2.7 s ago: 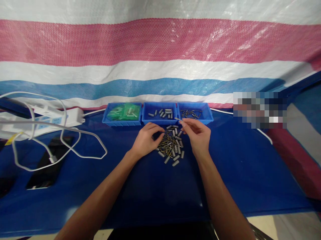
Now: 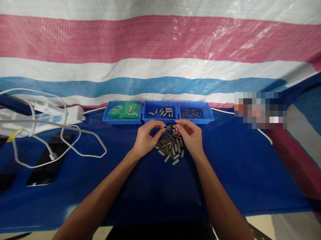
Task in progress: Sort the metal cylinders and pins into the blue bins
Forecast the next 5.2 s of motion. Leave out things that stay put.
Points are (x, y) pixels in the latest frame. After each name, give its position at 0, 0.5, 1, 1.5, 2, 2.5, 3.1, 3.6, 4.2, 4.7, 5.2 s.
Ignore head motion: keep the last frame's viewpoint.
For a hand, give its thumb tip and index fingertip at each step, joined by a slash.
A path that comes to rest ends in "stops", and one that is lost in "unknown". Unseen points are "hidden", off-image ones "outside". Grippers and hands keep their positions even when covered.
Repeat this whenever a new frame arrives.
left hand: (165, 129)/(165, 128) (167, 130)/(162, 126) (167, 130)/(165, 125) (168, 130)/(165, 125) (159, 129)/(164, 130) (158, 130)/(158, 134) (168, 126)/(169, 123) (169, 127)/(169, 123) (169, 129)/(169, 125) (164, 132)/(171, 133) (166, 133)/(175, 128)
right hand: (176, 125)/(175, 123) (171, 130)/(170, 125) (169, 131)/(168, 128) (172, 129)/(172, 128) (192, 118)/(194, 113) (188, 119)/(188, 116) (180, 123)/(178, 121) (176, 128)/(175, 121) (172, 129)/(172, 126) (188, 122)/(189, 115) (187, 122)/(188, 116)

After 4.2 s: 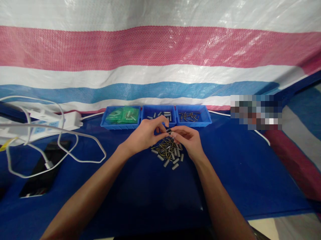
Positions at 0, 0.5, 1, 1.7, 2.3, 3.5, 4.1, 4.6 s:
left hand: (168, 134)/(168, 129) (163, 136)/(170, 137) (165, 137)/(174, 132) (162, 135)/(167, 136) (169, 129)/(171, 127) (163, 140)/(169, 140) (160, 139)/(164, 139) (162, 139)/(165, 141)
right hand: (171, 134)/(170, 131) (187, 126)/(188, 118) (186, 126)/(186, 119) (184, 127)/(184, 121) (174, 133)/(174, 127) (189, 123)/(192, 117) (186, 125)/(187, 121) (184, 126)/(185, 122)

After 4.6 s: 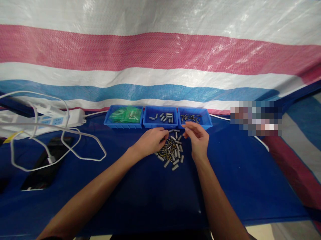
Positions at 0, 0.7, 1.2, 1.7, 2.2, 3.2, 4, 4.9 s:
left hand: (163, 140)/(166, 141) (171, 131)/(173, 129) (169, 127)/(171, 125) (172, 134)/(173, 128) (156, 139)/(164, 139) (160, 140)/(165, 142) (167, 131)/(170, 128) (168, 131)/(169, 125)
right hand: (185, 128)/(186, 124) (179, 131)/(179, 127) (175, 135)/(174, 130) (175, 134)/(175, 131) (187, 125)/(189, 121) (186, 127)/(186, 124) (180, 130)/(179, 127) (174, 134)/(174, 129)

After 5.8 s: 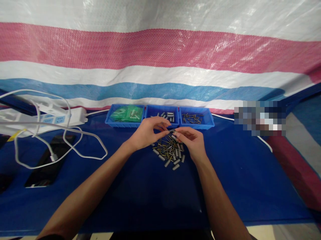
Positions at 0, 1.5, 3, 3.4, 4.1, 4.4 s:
left hand: (169, 133)/(170, 127) (172, 130)/(170, 129) (169, 137)/(167, 133) (162, 140)/(168, 137) (162, 135)/(171, 130) (170, 132)/(174, 126)
right hand: (175, 134)/(175, 131) (177, 132)/(177, 128) (179, 129)/(180, 127) (190, 124)/(191, 122) (189, 126)/(187, 124) (182, 128)/(181, 126)

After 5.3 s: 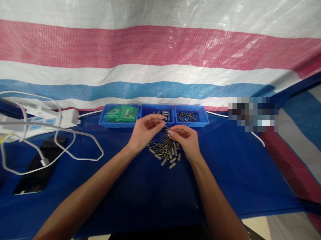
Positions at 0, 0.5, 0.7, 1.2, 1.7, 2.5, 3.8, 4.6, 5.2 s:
left hand: (167, 125)/(165, 119) (167, 128)/(168, 125) (166, 129)/(169, 124) (165, 133)/(166, 133) (164, 139)/(168, 140) (159, 138)/(169, 137) (168, 129)/(165, 122) (167, 130)/(166, 123) (165, 133)/(168, 127)
right hand: (168, 132)/(171, 130) (172, 129)/(173, 127) (172, 130)/(172, 128) (175, 129)/(176, 126) (184, 123)/(186, 121) (181, 124)/(183, 123) (172, 130)/(172, 127) (172, 132)/(171, 128) (171, 132)/(170, 129)

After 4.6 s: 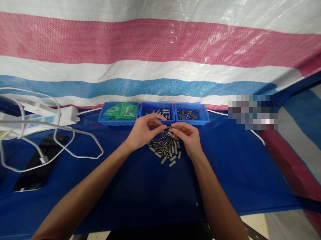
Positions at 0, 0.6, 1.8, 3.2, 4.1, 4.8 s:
left hand: (167, 128)/(166, 121) (165, 131)/(168, 125) (162, 135)/(161, 137) (162, 135)/(168, 135) (167, 128)/(167, 125) (164, 123)/(167, 120)
right hand: (172, 130)/(172, 126) (171, 130)/(170, 127) (182, 122)/(181, 119) (179, 123)/(178, 122) (175, 125)/(173, 125) (174, 127)/(172, 126)

